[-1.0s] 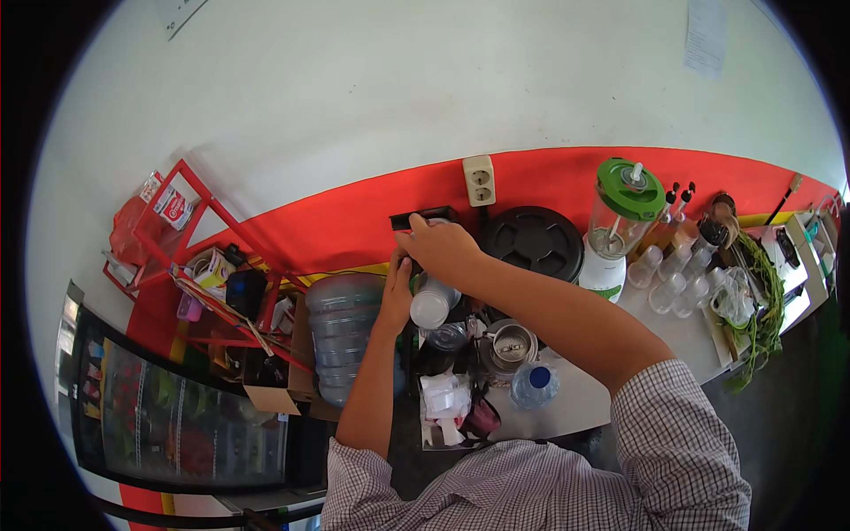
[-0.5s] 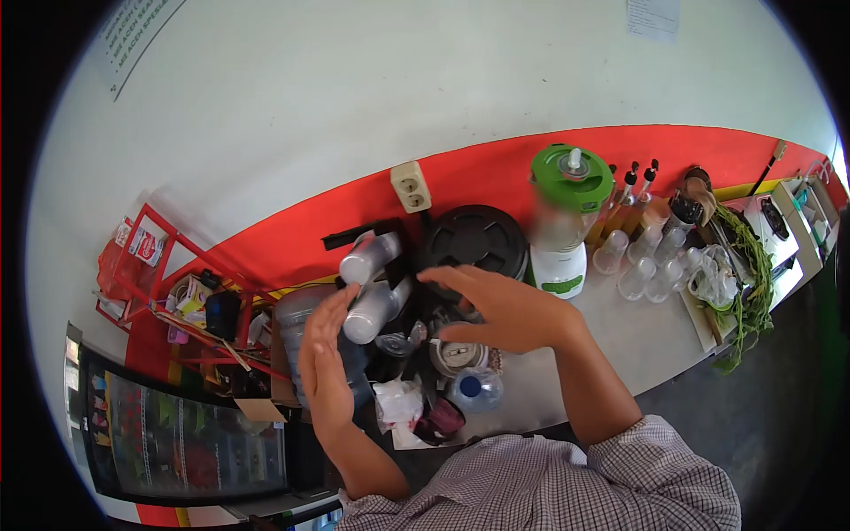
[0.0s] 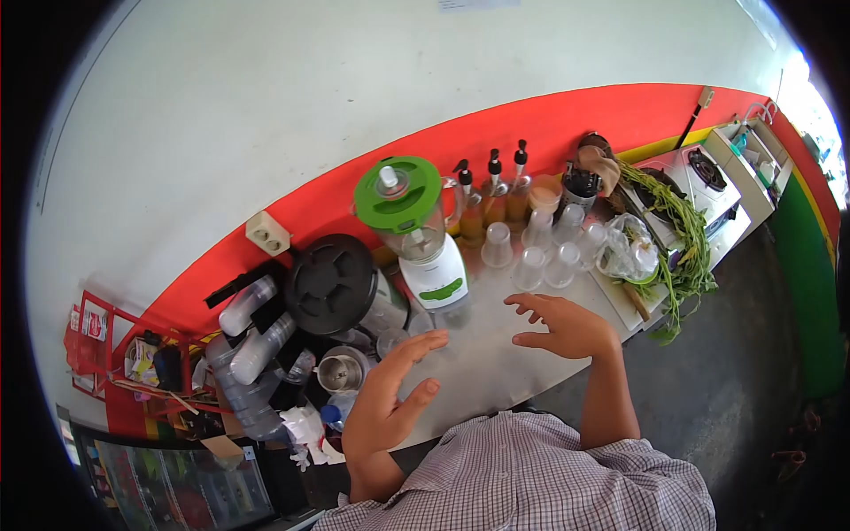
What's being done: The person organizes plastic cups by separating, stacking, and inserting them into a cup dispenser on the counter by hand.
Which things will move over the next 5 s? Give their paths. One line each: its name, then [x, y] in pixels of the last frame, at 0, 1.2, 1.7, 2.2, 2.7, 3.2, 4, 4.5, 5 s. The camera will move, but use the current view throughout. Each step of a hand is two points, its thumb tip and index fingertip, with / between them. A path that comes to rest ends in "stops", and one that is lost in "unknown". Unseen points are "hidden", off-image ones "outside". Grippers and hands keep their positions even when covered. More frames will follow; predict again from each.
stack of clear plastic cups: [562, 264] [567, 268] [594, 255] [602, 263] [588, 274] [559, 267] [567, 253] [585, 247] [596, 257]
single clear plastic cup: hidden hidden hidden hidden hidden hidden [540, 312] [545, 326] [523, 333]
left hand: [438, 384]/[439, 339] [565, 306]/[549, 285] [559, 280]/[542, 247] [585, 303]/[556, 241] [563, 313]/[550, 260] [548, 312]/[525, 278] [522, 310]/[517, 294] [556, 335]/[534, 301] [529, 349]/[510, 322]
right hand: [516, 345]/[510, 303] [568, 273]/[574, 241] [622, 257]/[625, 229] [623, 276]/[622, 233] [610, 279]/[609, 236] [568, 296]/[589, 236] [553, 292]/[571, 245] [567, 279]/[589, 240] [586, 276]/[598, 254]

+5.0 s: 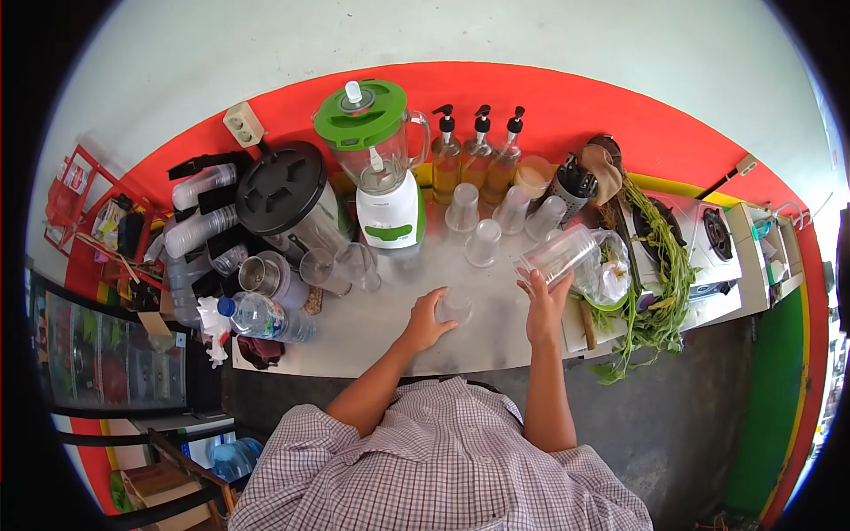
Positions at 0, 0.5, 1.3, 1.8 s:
stack of clear plastic cups: [556, 256] [478, 240] [222, 272] [177, 220]
single clear plastic cup: [454, 307] [436, 303] hidden hidden
left hand: [455, 326]/[446, 290] [444, 310]/[422, 256] [218, 321]/[171, 272] [159, 277]/[137, 246]
right hand: [534, 270]/[560, 254] [470, 259]/[476, 236] [244, 293]/[268, 212] [197, 237]/[184, 192]

